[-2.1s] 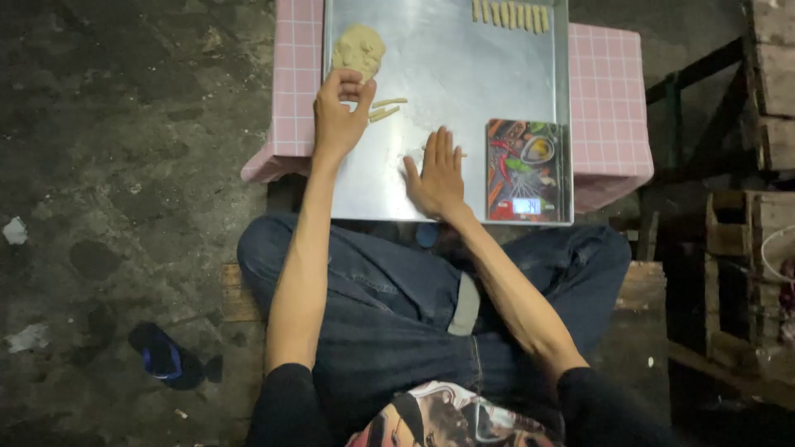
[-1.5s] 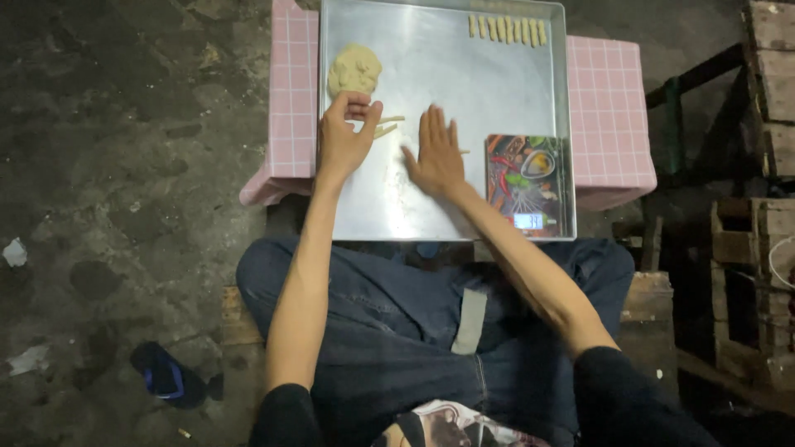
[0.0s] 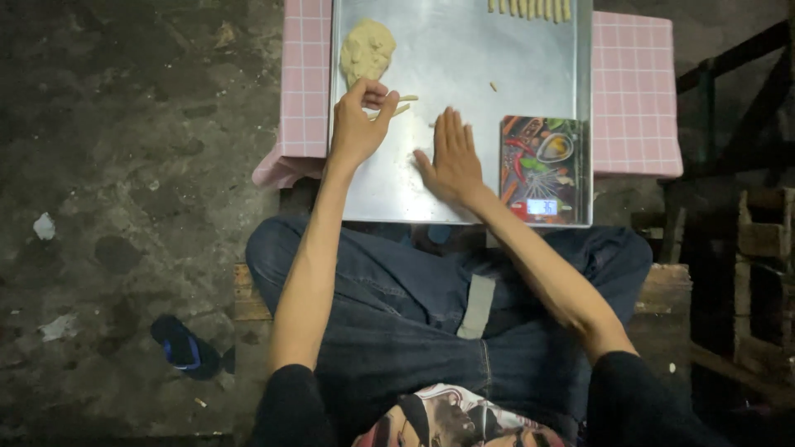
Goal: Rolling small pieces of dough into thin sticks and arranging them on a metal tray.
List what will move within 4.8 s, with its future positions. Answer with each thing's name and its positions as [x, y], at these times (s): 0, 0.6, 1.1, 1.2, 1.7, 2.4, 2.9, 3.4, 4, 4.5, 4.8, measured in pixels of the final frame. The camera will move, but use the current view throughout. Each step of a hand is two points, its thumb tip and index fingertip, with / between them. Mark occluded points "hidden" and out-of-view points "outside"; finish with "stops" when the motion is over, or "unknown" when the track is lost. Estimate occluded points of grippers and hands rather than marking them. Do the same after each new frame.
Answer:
thin dough stick: [450, 125] [448, 141] [448, 143] [451, 143] [455, 142] [449, 144] [441, 141] [439, 119] [452, 136] [467, 141] [467, 141]
left hand: [395, 93]/[388, 96] [455, 142]/[451, 140] [446, 148]/[446, 144] [447, 147]/[446, 144] [451, 145]/[453, 141] [445, 146]/[445, 143] [439, 180]/[450, 145] [477, 145]/[454, 110] [486, 172]/[474, 142] [470, 147]/[466, 146] [466, 145]/[464, 145]
right hand: [416, 151]/[441, 114] [490, 84]/[490, 87] [460, 150]/[457, 149] [463, 150]/[461, 146] [460, 147]/[460, 147] [456, 146]/[456, 146] [447, 180]/[447, 152] [499, 152]/[497, 134] [507, 169]/[507, 162] [471, 141]/[472, 140] [473, 140]/[473, 141]

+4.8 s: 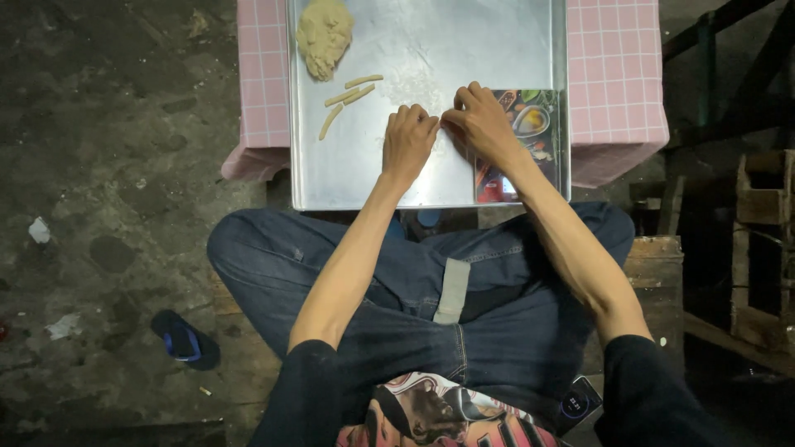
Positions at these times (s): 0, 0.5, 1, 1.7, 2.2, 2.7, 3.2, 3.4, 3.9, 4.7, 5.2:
thin dough stick: [439, 122] [430, 124] [434, 119] [433, 122] [410, 113] [413, 136] [419, 134] [422, 104] [415, 143] [399, 152] [406, 150]
left hand: [437, 125]/[436, 126] [432, 127]/[429, 130] [435, 123]/[433, 122] [434, 120]/[430, 124] [375, 90]/[375, 81] [349, 114]/[347, 114] [378, 129]/[373, 130] [371, 126]/[367, 125] [377, 142]/[374, 140] [391, 151]/[390, 151] [397, 153]/[396, 152]
right hand: [445, 120]/[446, 121] [430, 140]/[434, 116] [460, 125]/[457, 117] [435, 121]/[438, 121] [393, 140]/[416, 107] [393, 151]/[419, 118] [374, 156]/[407, 128] [376, 90]/[413, 61] [374, 173]/[395, 139] [408, 156]/[405, 154] [413, 159]/[415, 157]

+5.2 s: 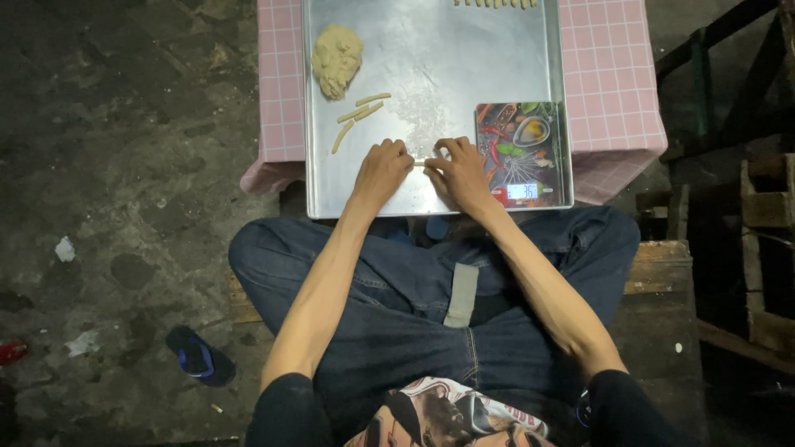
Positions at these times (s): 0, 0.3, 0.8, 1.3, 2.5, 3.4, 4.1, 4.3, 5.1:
thin dough stick: [419, 163] [423, 163] [433, 161] [441, 157] [432, 146] [442, 158] [449, 152] [451, 157] [451, 149]
left hand: [410, 166]/[409, 164] [416, 165]/[415, 164] [427, 161]/[424, 164] [433, 154]/[431, 158] [414, 149]/[414, 146] [433, 136]/[428, 118] [452, 155]/[448, 149] [455, 161]/[458, 148] [455, 151]/[454, 142]
right hand: [426, 170]/[428, 168] [432, 168]/[430, 166] [441, 167]/[438, 165] [448, 159]/[447, 159] [449, 150]/[450, 150] [459, 152]/[461, 132] [454, 149]/[450, 147] [458, 151]/[455, 148] [463, 149]/[459, 143]

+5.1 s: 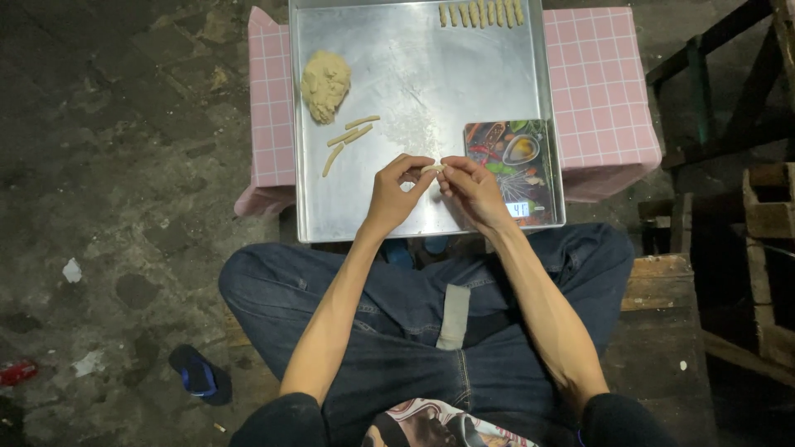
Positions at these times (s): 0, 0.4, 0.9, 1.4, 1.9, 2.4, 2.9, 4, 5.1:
right hand: [447, 169]/[443, 162] [444, 172]/[441, 164] [441, 175]/[439, 167] [440, 177]/[444, 163] [434, 180]/[440, 164] [433, 180]/[444, 158] [438, 175]/[447, 151] [441, 173]/[454, 147] [438, 172]/[445, 159]

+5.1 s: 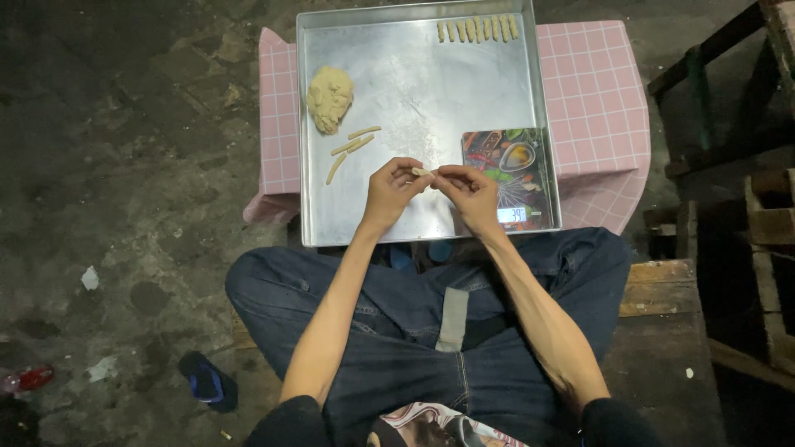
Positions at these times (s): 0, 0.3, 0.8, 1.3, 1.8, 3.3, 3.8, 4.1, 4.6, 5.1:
thin dough stick: [421, 173] [416, 162] hidden hidden hidden [426, 40] stops
thin dough stick: [360, 144] [360, 144] hidden hidden hidden hidden hidden hidden hidden [444, 181]
left hand: [432, 179]/[422, 164] [425, 168]/[417, 155] [410, 83]/[404, 65] [417, 54]/[402, 54] [414, 35]/[413, 44] [414, 32]/[410, 43] [419, 40]/[414, 30] [381, 96]/[379, 96] [369, 152]/[366, 152] [446, 177]/[442, 167]
right hand: [434, 178]/[441, 166] [460, 163]/[459, 153] [516, 143]/[508, 139] [517, 142]/[507, 140] [514, 146]/[502, 148] [511, 142]/[498, 146] [517, 143]/[503, 146] [515, 149]/[501, 149] [444, 218]/[437, 215] [442, 209]/[450, 183]

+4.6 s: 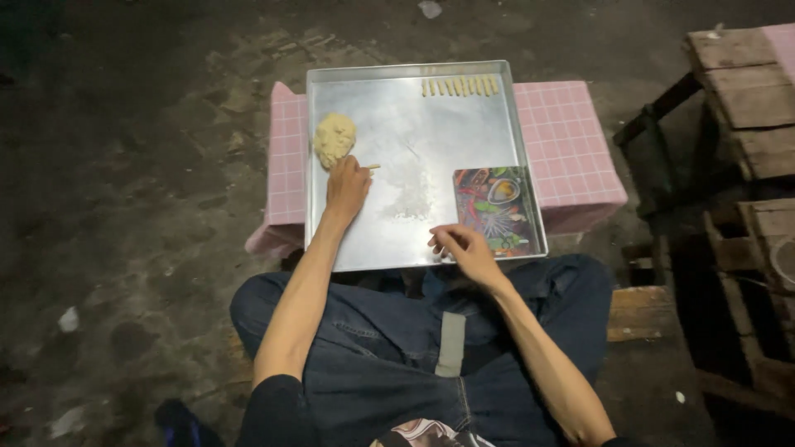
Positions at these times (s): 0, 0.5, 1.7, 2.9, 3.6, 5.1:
thin dough stick: hidden [437, 200] [509, 200] hidden [403, 208] [412, 216]
left hand: [367, 180]/[363, 179] [439, 196]/[435, 189] [361, 149]/[365, 156] [350, 146]/[353, 149] [356, 154]/[360, 158] [348, 156]/[350, 159]
right hand: [438, 232]/[431, 231] [437, 224]/[443, 201] [525, 211]/[521, 196] [369, 157]/[393, 135] [387, 242]/[406, 216] [390, 246]/[407, 220]

